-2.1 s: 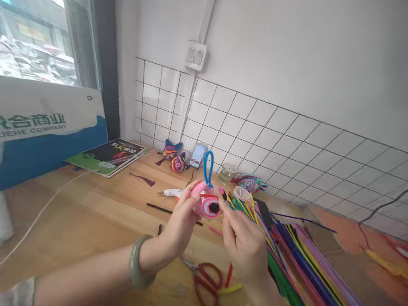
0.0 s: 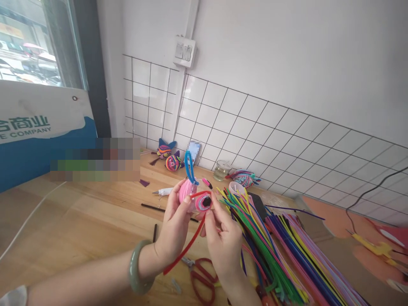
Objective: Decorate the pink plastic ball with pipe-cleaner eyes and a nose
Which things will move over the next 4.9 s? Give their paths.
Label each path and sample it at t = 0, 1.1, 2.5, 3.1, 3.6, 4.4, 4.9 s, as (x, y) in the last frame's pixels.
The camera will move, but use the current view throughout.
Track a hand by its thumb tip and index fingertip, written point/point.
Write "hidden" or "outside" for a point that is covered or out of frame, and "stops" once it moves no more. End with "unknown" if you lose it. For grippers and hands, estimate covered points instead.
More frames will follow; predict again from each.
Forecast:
pink plastic ball with blue loop: (194, 196) (200, 192) (192, 185) (181, 173) (186, 175) (193, 179) (194, 183)
red pipe cleaner: (201, 226) (204, 220) (237, 226) (233, 228) (237, 228) hidden hidden
pink pipe cleaner: (219, 232) (219, 232) (219, 232) (219, 232) (219, 232) (212, 228) (233, 208)
left hand: (190, 194)/(188, 181) (188, 183)/(195, 175) (188, 176)/(194, 172) (181, 166)/(184, 161) (191, 174)/(185, 160) (199, 181)/(195, 166) (200, 183)/(197, 169)
right hand: (210, 211)/(210, 192) (209, 217)/(212, 192) (233, 208)/(230, 199) (229, 216)/(224, 209) (232, 218)/(226, 208) (212, 228)/(213, 226) (231, 209)/(227, 214)

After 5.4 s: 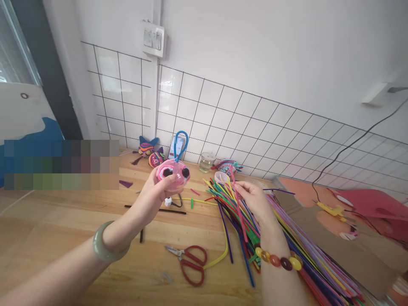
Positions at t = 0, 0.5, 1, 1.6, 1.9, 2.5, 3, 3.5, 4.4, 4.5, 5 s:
pink plastic ball with blue loop: (172, 176) (174, 177) (174, 178) (174, 177) (175, 179) (175, 179) (176, 180) (177, 181) (187, 187) stops
pink pipe cleaner: (238, 204) hidden hidden (234, 225) (234, 225) (234, 225) (235, 218) hidden (191, 207) (190, 206) (191, 201)
left hand: (176, 173)/(175, 163) (177, 175)/(175, 164) (176, 174)/(176, 164) (177, 175)/(176, 164) (178, 177)/(176, 165) (179, 178)/(178, 165) (179, 178)/(177, 166) (180, 181)/(179, 167) (192, 196)/(191, 175) (194, 202)/(192, 175) (195, 204)/(193, 174)
right hand: (235, 186)/(230, 185) (217, 207)/(220, 204) (223, 202)/(225, 202) (227, 200)/(229, 200) (220, 200)/(223, 198) (237, 201)/(240, 203) (234, 199)/(237, 197) (243, 183)/(242, 182) (211, 206)/(204, 209) (210, 207)/(203, 209) (211, 202)/(203, 201)

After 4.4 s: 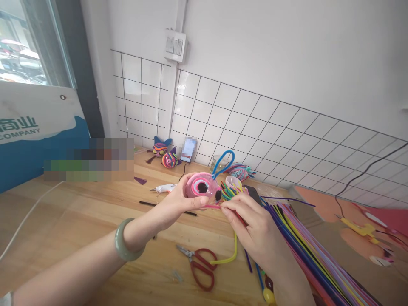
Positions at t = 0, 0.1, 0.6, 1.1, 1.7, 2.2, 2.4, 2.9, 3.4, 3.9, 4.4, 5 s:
pink plastic ball with blue loop: (203, 189) (203, 189) (205, 189) (205, 191) (206, 192) (207, 194) (206, 195) (218, 221) (215, 213) (227, 244) (212, 215) (205, 217)
pink pipe cleaner: (220, 207) (218, 207) (218, 202) (215, 205) (216, 207) (216, 207) (215, 208) (233, 233) (234, 230) (229, 228) (199, 204) (202, 207)
left hand: (209, 198)/(206, 177) (211, 203)/(208, 177) (211, 205)/(208, 176) (213, 208)/(209, 178) (214, 210)/(209, 180) (215, 212)/(210, 182) (215, 212)/(210, 183) (229, 244)/(220, 211) (225, 233)/(217, 200) (239, 278)/(229, 233) (222, 236)/(214, 202) (207, 232)/(207, 211)
right hand: (227, 210)/(220, 212) (227, 210)/(219, 211) (228, 205)/(219, 203) (224, 208)/(216, 207) (223, 210)/(217, 207) (222, 210)/(217, 210) (222, 210)/(216, 211) (234, 231)/(234, 241) (234, 226)/(235, 236) (248, 228)/(250, 239) (219, 203)/(219, 209) (211, 208)/(212, 212)

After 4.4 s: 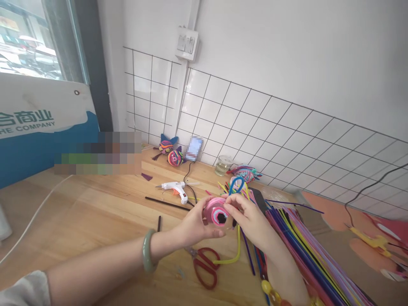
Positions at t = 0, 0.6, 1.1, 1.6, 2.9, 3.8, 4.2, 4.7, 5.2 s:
pink plastic ball with blue loop: (218, 214) (210, 216) stops
red pipe cleaner: hidden hidden hidden hidden hidden (246, 224) (251, 225) (244, 218) (219, 203)
pink pipe cleaner: (222, 202) (214, 206) (220, 205) (218, 206) (261, 218) hidden hidden (269, 253) hidden
left hand: (227, 237)/(219, 201) (211, 231)/(211, 210) (210, 229)/(210, 207) (213, 205)/(210, 207) (211, 196)/(210, 193) (216, 211)/(216, 210) (215, 207)/(215, 207) (215, 216)/(210, 228) (215, 216)/(209, 222)
right hand: (226, 203)/(225, 209) (216, 208)/(216, 211) (224, 209)/(226, 214) (229, 209)/(229, 217) (259, 212)/(255, 213) (245, 224)/(244, 223) (254, 218)/(252, 220) (258, 226)/(253, 225) (229, 208)/(220, 197)

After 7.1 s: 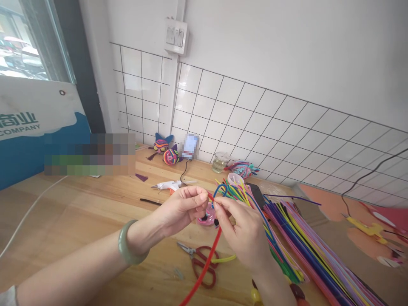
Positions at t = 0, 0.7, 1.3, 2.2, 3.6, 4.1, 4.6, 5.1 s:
red pipe cleaner: (215, 242) (245, 246) (215, 208) (228, 245) (243, 244) (244, 246) (245, 252) (229, 217)
left hand: (209, 196)/(206, 202) (210, 200)/(207, 206) (214, 214)/(209, 216) (204, 188)/(208, 194) (215, 208)/(227, 205) (212, 207)/(226, 204) (215, 204)/(213, 205) (218, 213)/(216, 221)
right hand: (218, 206)/(211, 204) (222, 206)/(216, 207) (220, 211)/(213, 212) (224, 206)/(216, 204) (219, 202)/(214, 206) (221, 201)/(215, 204) (213, 207)/(214, 216) (220, 216)/(212, 212)

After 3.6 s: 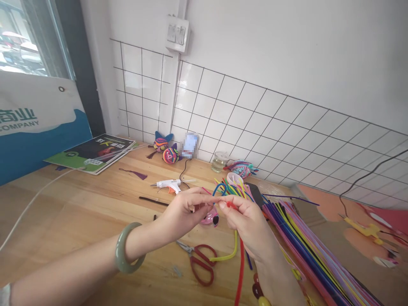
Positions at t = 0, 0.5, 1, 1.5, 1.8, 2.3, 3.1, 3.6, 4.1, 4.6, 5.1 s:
red pipe cleaner: (241, 242) (242, 244) (243, 250) (228, 215) (228, 217) (218, 215) (243, 266) (208, 249) (232, 248) (249, 270) (233, 258)
left hand: (214, 206)/(226, 204) (211, 206)/(225, 203) (214, 203)/(212, 203) (217, 212)/(215, 220) (216, 217)/(215, 224) (213, 219)/(214, 225) (215, 204)/(210, 210) (213, 199)/(208, 207) (209, 193)/(211, 208) (214, 207)/(208, 219) (211, 202)/(207, 211)
right hand: (218, 201)/(213, 205) (220, 200)/(213, 203) (212, 206)/(213, 214) (219, 215)/(211, 210) (220, 218)/(210, 210) (217, 214)/(214, 220) (218, 205)/(215, 212) (215, 207)/(209, 210) (222, 203)/(215, 207) (217, 209)/(211, 212) (217, 206)/(212, 210)

